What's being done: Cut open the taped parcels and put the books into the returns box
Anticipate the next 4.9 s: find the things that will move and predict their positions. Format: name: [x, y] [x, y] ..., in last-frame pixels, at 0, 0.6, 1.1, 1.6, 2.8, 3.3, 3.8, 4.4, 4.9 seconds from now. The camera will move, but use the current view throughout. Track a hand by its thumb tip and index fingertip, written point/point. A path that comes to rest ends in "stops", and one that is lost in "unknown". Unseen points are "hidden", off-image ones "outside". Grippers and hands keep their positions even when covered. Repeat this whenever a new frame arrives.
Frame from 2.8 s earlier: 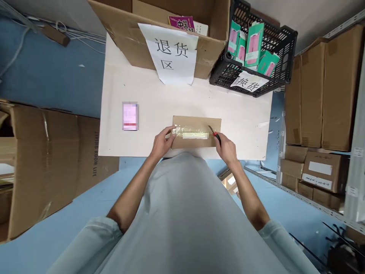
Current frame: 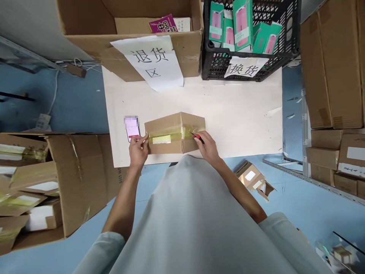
small taped cardboard parcel: [176, 132] [172, 131] [168, 132] [175, 134] [175, 137] [178, 138] [178, 140] stops
red and black utility knife: [198, 138] [165, 141] [170, 138] [164, 148] [158, 146] [161, 149] stops
left hand: [148, 139]/[149, 135] [147, 140]/[150, 134] [160, 130]/[163, 123] [161, 128]/[166, 122] [160, 131]/[166, 124] [163, 130]/[167, 122] [165, 133]/[167, 125] [166, 135]/[166, 125] [166, 136]/[167, 127]
right hand: [197, 137]/[190, 134] [160, 142]/[161, 140] [163, 139]/[168, 138] [159, 149]/[163, 138] [159, 152]/[164, 143] [164, 157]/[164, 150] unknown

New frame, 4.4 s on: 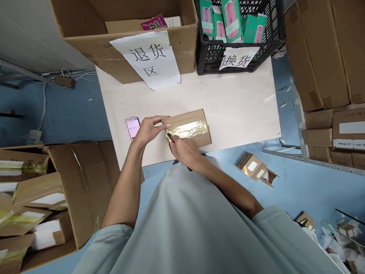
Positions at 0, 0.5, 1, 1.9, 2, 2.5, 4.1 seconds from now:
red and black utility knife: [171, 139] [169, 141] [167, 144] [210, 127] [207, 124] [212, 130] hidden
left hand: [174, 125]/[171, 118] [173, 127]/[172, 120] [171, 124]/[171, 119] [203, 128]/[209, 124] [203, 129]/[209, 123] [203, 131]/[211, 128] [167, 133]/[166, 127]

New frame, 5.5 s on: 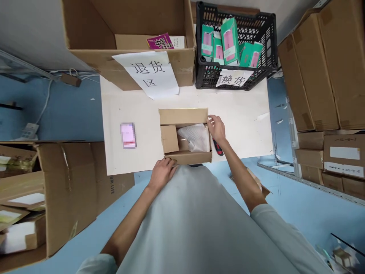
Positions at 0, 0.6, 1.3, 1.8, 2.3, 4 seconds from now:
small taped cardboard parcel: [185, 137] [179, 137] [181, 138] [152, 120] stops
cream paperback with blue and red cover art: [193, 139] [194, 134] [185, 134] [166, 135] [162, 119] [237, 133]
white translucent wrapping sheet: [195, 138] [194, 132] [189, 142] [176, 134] [165, 124] [236, 134]
left hand: [176, 165]/[175, 164] [207, 142]/[199, 133] [183, 139]/[181, 133] [153, 145]/[153, 141] [138, 126]/[143, 108] [227, 136]/[224, 133]
right hand: [208, 120]/[207, 117] [207, 155]/[213, 145] [207, 153]/[209, 142] [194, 142]/[203, 116] [218, 130]/[213, 127] [239, 138]/[242, 137]

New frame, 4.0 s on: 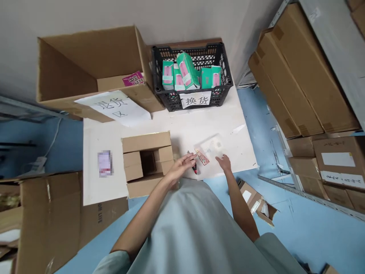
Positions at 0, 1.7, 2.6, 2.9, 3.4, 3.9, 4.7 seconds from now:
cream paperback with blue and red cover art: [209, 151] [209, 151] [205, 146] [205, 148] [206, 147] [226, 142] [206, 163]
left hand: [189, 158]/[189, 154] [198, 151]/[200, 142] [203, 162]/[201, 160] [192, 160]/[193, 157] [201, 157]/[200, 151] unknown

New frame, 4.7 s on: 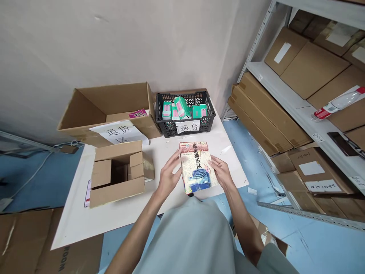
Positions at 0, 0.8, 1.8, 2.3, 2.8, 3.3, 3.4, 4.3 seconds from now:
cream paperback with blue and red cover art: [196, 167] [197, 159] [195, 160] [192, 166] [190, 169] [190, 164] [190, 168] [188, 156]
left hand: [185, 165]/[186, 161] [199, 179]/[199, 169] [197, 177]/[200, 170] [180, 173]/[177, 163] [167, 165]/[167, 171] [170, 168]/[172, 163] [169, 171]/[171, 163] [167, 159]/[169, 166]
right hand: [208, 161]/[206, 155] [191, 169]/[193, 164] [193, 165]/[191, 165] [202, 165]/[197, 162] [202, 168]/[196, 164] [204, 162]/[201, 159] [205, 165]/[200, 159] [200, 153]/[197, 165]

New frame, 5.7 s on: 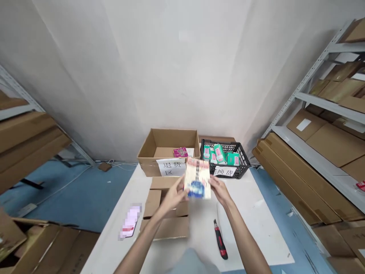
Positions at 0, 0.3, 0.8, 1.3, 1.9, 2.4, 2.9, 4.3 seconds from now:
small taped cardboard parcel: [167, 207] [167, 207] [167, 207] [167, 207] [167, 207] [167, 207] [166, 205] [229, 216]
cream paperback with blue and red cover art: [198, 179] [172, 155] [172, 155] [172, 155] [172, 155] [172, 155] [172, 155] hidden
white translucent wrapping sheet: [229, 217] [229, 217] [229, 217] [229, 221] [225, 201] [183, 203] [164, 196] [234, 217]
left hand: [192, 187]/[189, 175] [178, 157]/[179, 149] [204, 212]/[206, 206] [224, 226]/[223, 216] [218, 209]/[223, 207] [171, 206]/[172, 191] [151, 207]/[148, 193] [216, 217]/[213, 205]
right hand: [208, 180]/[207, 176] [206, 149]/[205, 146] [233, 218]/[238, 216] [238, 226]/[237, 228] [225, 209]/[229, 194] [187, 204]/[183, 203] [165, 201]/[164, 192] [260, 251]/[257, 240]

